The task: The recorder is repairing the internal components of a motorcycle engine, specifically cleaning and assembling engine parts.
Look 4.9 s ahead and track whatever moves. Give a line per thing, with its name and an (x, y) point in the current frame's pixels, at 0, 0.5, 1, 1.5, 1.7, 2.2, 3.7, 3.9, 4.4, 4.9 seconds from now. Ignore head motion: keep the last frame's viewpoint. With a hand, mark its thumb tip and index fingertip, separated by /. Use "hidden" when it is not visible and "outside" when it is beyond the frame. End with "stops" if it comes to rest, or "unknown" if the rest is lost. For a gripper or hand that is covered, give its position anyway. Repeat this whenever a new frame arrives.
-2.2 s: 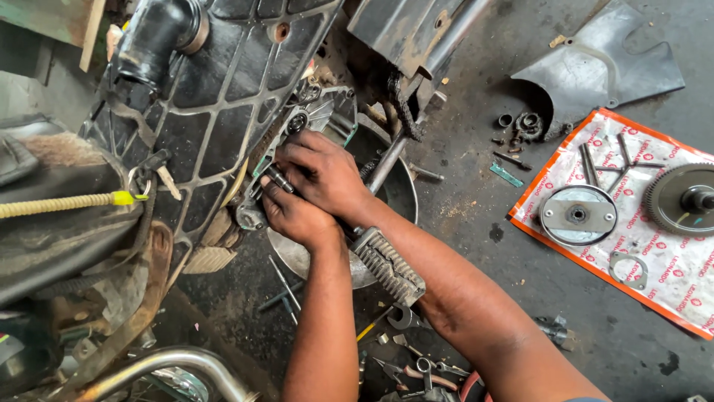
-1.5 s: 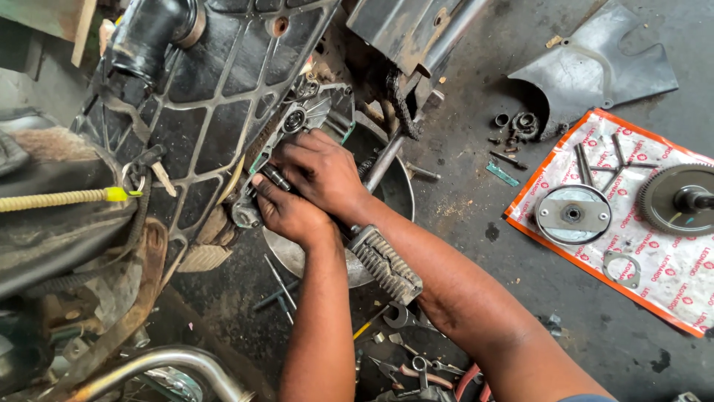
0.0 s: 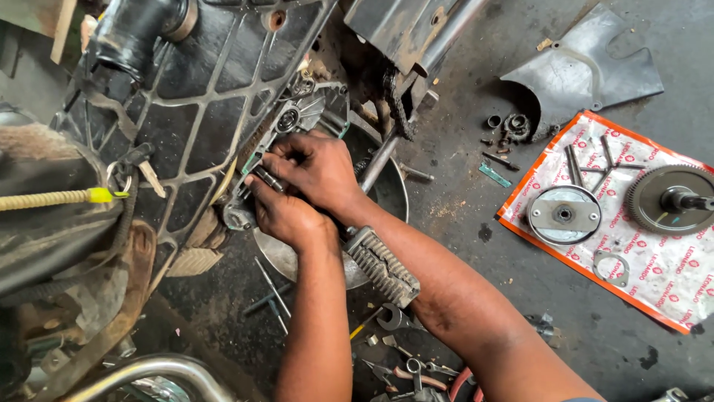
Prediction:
dark grey rubber oil seal: hidden hidden hidden hidden hidden hidden (278, 232) (286, 229) (290, 230) (299, 254)
left hand: (248, 177)/(269, 159) (247, 178)/(272, 158) (248, 179)/(272, 157) (244, 180)/(269, 162) (248, 181)/(272, 161) (250, 186)/(265, 176) (289, 242)/(267, 230) (290, 240)/(266, 225) (288, 237)/(275, 222) (304, 261)/(282, 246)
right hand: (268, 161)/(278, 155) (267, 157)/(279, 154) (265, 153)/(280, 157) (273, 169)/(278, 158) (274, 166)/(276, 156) (278, 170)/(273, 158) (295, 225)/(286, 215) (294, 231)/(283, 211) (299, 234)/(291, 214) (313, 250)/(303, 234)

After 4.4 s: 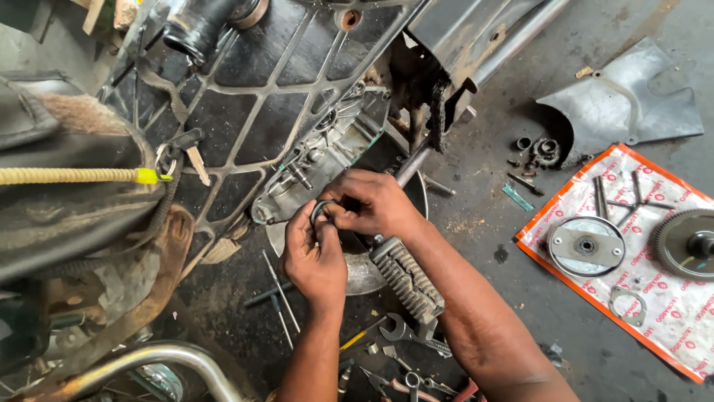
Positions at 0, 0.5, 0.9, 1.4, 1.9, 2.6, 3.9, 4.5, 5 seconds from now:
dark grey rubber oil seal: (324, 212) (334, 237) (342, 298) (347, 302) (372, 306) (370, 305) hidden hidden hidden
left hand: (320, 219)/(309, 202) (337, 245)/(316, 227) (337, 308)/(315, 285) (348, 324)/(323, 301) (360, 318)/(346, 291) (360, 323)/(334, 293) (318, 214)/(322, 195) (296, 169)/(315, 162) (294, 161)/(311, 151)
right hand: (334, 217)/(328, 195) (351, 234)/(341, 216) (357, 311)/(351, 285) (370, 305)/(371, 289) (387, 315)/(381, 285) (391, 298)/(390, 274) (313, 207)/(330, 183) (318, 153)/(325, 146) (321, 155)/(321, 135)

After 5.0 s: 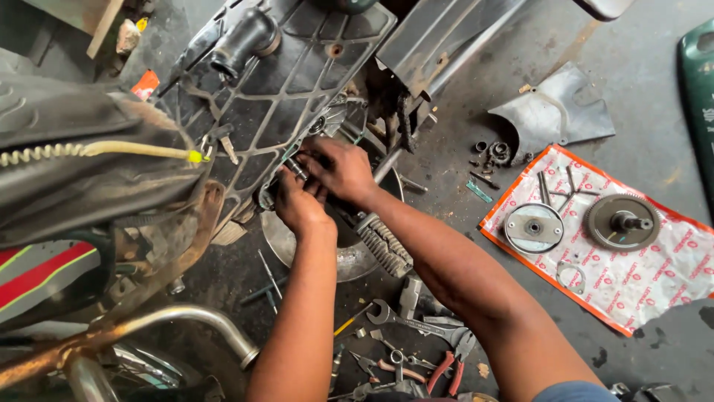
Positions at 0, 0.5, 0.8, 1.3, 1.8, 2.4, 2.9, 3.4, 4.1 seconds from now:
left hand: (281, 169)/(295, 163) (281, 164)/(302, 158) (282, 172)/(298, 165) (280, 173)/(299, 166) (276, 173)/(298, 163) (279, 172)/(298, 160) (278, 166)/(299, 156) (279, 161)/(298, 151) (276, 158)/(297, 139)

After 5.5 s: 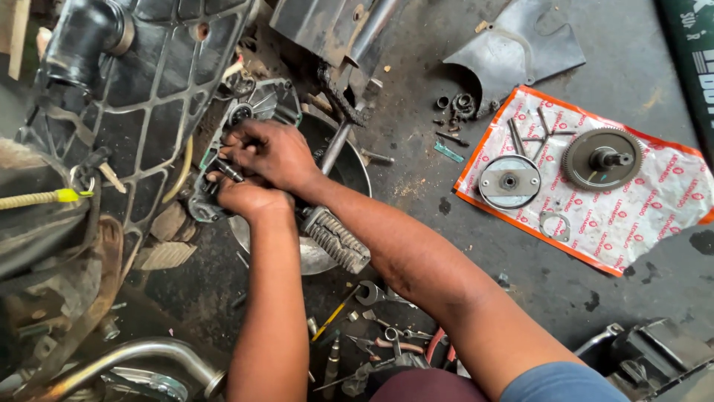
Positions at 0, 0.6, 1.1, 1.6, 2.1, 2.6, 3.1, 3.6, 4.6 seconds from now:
left hand: (210, 176)/(231, 145) (208, 168)/(233, 142) (211, 169)/(233, 143) (209, 172)/(228, 144) (215, 175)/(243, 143) (213, 177)/(245, 142) (215, 167)/(241, 135) (211, 172)/(231, 141) (368, 337)/(362, 326)
right hand: (232, 155)/(237, 140) (229, 151)/(236, 144) (230, 153)/(236, 145) (220, 148)/(235, 138) (224, 151)/(240, 146) (232, 158)/(243, 141) (226, 155)/(238, 137) (220, 152)/(235, 143) (468, 362)/(458, 372)

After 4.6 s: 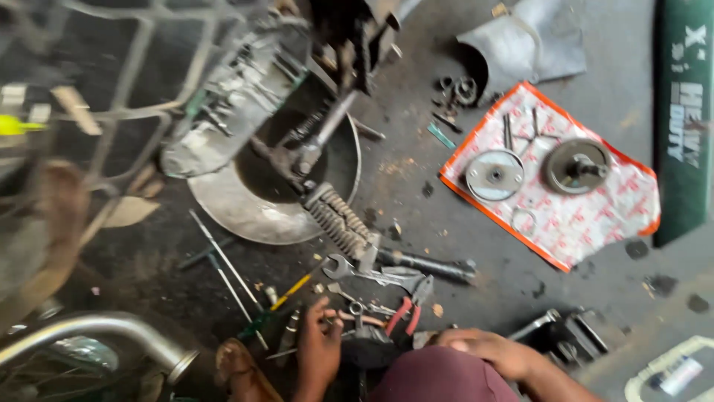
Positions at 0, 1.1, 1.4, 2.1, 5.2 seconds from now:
right hand: (455, 351)/(437, 359) outside outside outside unknown

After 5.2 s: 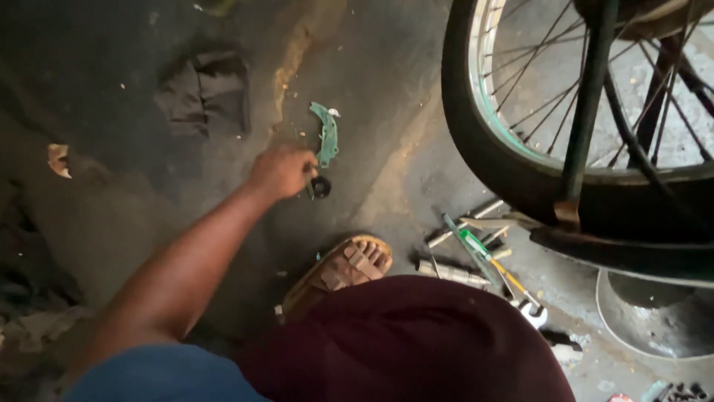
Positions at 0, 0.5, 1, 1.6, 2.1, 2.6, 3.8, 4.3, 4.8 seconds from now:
dark grey rubber oil seal: hidden hidden outside (678, 400) (670, 393) (669, 387) (661, 376) (677, 381) (674, 385)
worn black oil seal: (320, 186) (327, 216) (499, 238) (609, 340) (627, 352) (625, 353) (629, 332) (616, 332) (604, 330)
left hand: (312, 176)/(308, 161) (327, 234)/(318, 203) (473, 255)/(493, 201) (557, 352)/(604, 310) (572, 357)/(628, 319) (575, 369)/(622, 319) (619, 333)/(587, 314) (605, 336)/(577, 310) (591, 336)/(569, 306)

